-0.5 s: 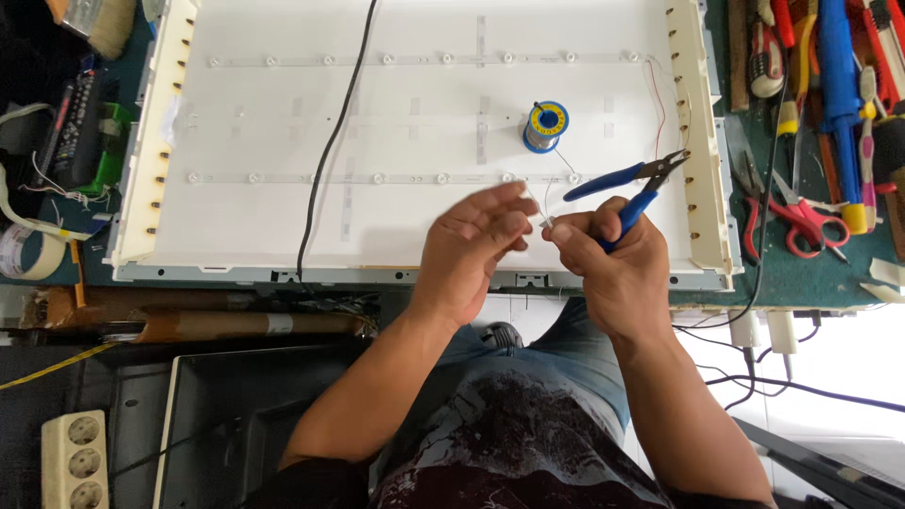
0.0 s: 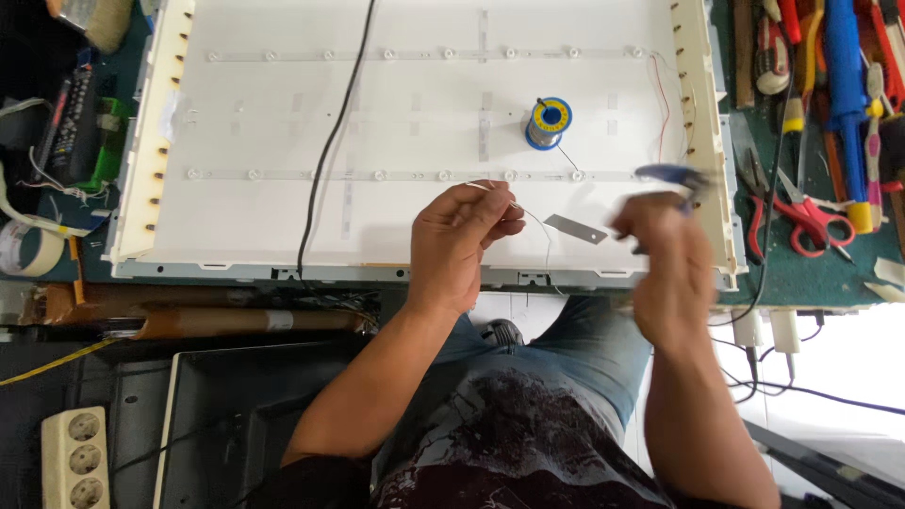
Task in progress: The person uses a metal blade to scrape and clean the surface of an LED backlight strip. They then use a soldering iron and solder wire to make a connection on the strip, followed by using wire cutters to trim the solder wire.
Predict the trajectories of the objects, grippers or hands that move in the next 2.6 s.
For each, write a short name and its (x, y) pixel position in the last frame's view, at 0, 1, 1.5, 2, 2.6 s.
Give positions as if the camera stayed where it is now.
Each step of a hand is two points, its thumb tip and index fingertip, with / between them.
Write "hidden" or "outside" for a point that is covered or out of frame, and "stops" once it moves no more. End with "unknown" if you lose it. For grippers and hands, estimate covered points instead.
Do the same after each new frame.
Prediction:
blue-handled wire cutters: (676, 181) (541, 267) stops
right hand: (665, 212)/(616, 237) (568, 249)/(545, 317) (550, 244)/(535, 317) (533, 243)/(528, 320) (527, 244)/(525, 319)

